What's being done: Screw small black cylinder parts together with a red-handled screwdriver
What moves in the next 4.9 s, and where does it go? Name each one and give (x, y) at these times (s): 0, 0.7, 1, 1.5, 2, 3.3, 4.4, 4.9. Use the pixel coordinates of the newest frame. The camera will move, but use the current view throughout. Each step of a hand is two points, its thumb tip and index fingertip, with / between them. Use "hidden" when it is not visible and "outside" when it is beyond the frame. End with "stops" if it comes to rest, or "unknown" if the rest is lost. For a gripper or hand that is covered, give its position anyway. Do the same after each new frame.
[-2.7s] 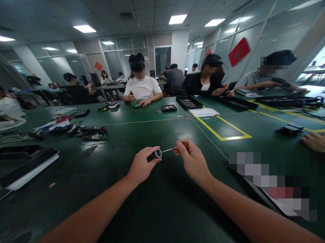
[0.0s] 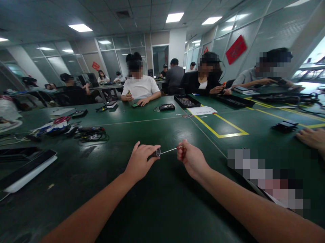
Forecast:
black cylinder with silver rim: (155, 154) (155, 156) (154, 155) (155, 157) (154, 155) (155, 157) (166, 160) (134, 154)
left hand: (157, 158)/(161, 148) (157, 159)/(160, 149) (157, 158)/(160, 148) (158, 160)/(161, 150) (157, 159)/(160, 148) (158, 160)/(160, 150) (171, 166)/(169, 161) (142, 155)/(144, 155)

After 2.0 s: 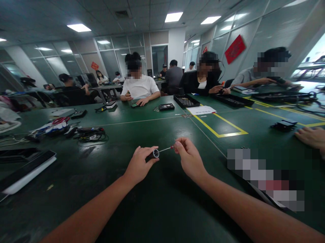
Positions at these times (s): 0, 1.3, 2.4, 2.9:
black cylinder with silver rim: (153, 155) (154, 157) (165, 160) (133, 154)
left hand: (157, 158)/(159, 148) (157, 160)/(160, 150) (170, 165)/(169, 161) (141, 155)/(143, 155)
right hand: (176, 141)/(175, 143) (180, 139)/(176, 144) (185, 138)/(180, 141) (180, 139)/(176, 143)

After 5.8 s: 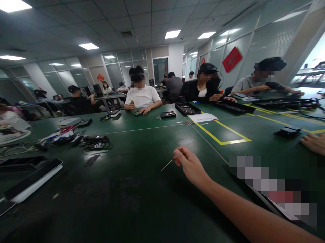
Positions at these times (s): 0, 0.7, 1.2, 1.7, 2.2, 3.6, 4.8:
red-handled screwdriver: (173, 159) (171, 153) (177, 157) (174, 151) (171, 154) (172, 155) (173, 160)
black cylinder with silver rim: hidden (88, 165) (152, 158) (155, 161) (157, 163) stops
right hand: (175, 150)/(174, 156) (173, 143)/(172, 150) (176, 143)/(178, 151) (180, 143)/(177, 146) (174, 150)/(172, 149) (177, 150)/(175, 151) (178, 151)/(173, 152)

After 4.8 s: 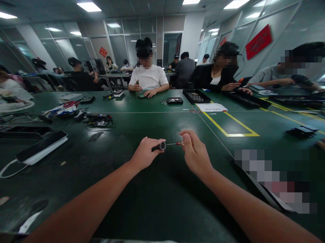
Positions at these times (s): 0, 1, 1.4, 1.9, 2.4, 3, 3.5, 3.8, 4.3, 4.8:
red-handled screwdriver: (177, 144) (174, 144) (175, 144) (176, 141) (180, 140) (180, 140) (180, 139) (181, 140) (183, 136) (184, 136)
black cylinder with silver rim: (159, 146) (156, 143) (158, 144) (159, 146) (159, 144) (159, 146) (159, 147) (159, 146) (155, 139) (166, 153)
left hand: (162, 150)/(166, 140) (159, 146)/(162, 137) (160, 147)/(163, 139) (161, 148)/(165, 140) (161, 147)/(165, 139) (161, 149)/(165, 140) (162, 150)/(165, 141) (163, 149)/(164, 139) (160, 141)/(159, 134) (173, 159)/(170, 154)
right hand: (184, 136)/(178, 136) (177, 141)/(176, 135) (180, 139)/(179, 135) (181, 135)/(178, 139) (188, 131)/(184, 137) (188, 131)/(185, 136) (187, 132)/(184, 137) (189, 132)/(185, 137) (192, 131)/(188, 134) (193, 131)/(188, 133)

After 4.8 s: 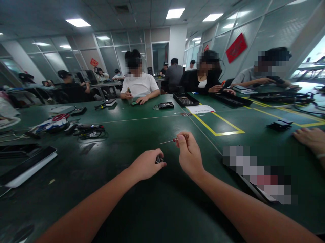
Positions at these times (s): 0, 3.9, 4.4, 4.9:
red-handled screwdriver: (173, 140) (166, 146) (168, 140) (169, 152)
black cylinder with silver rim: (158, 159) hidden (118, 152) (157, 152)
right hand: (180, 135)/(177, 138) (171, 139)/(168, 143) (169, 141)/(168, 139) (167, 142)/(169, 148)

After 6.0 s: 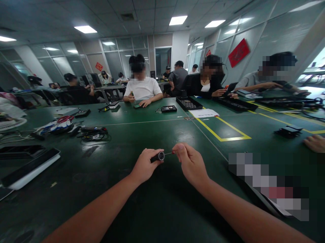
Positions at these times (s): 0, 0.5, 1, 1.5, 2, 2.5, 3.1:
red-handled screwdriver: (173, 153) (174, 153) (173, 152) (174, 149) (177, 146) (175, 149) (178, 145)
right hand: (178, 144)/(173, 152) (178, 148)/(173, 148) (178, 147)/(175, 143) (178, 143)/(177, 146) (185, 137)/(182, 142) (179, 142)/(177, 147) (182, 140)/(180, 142)

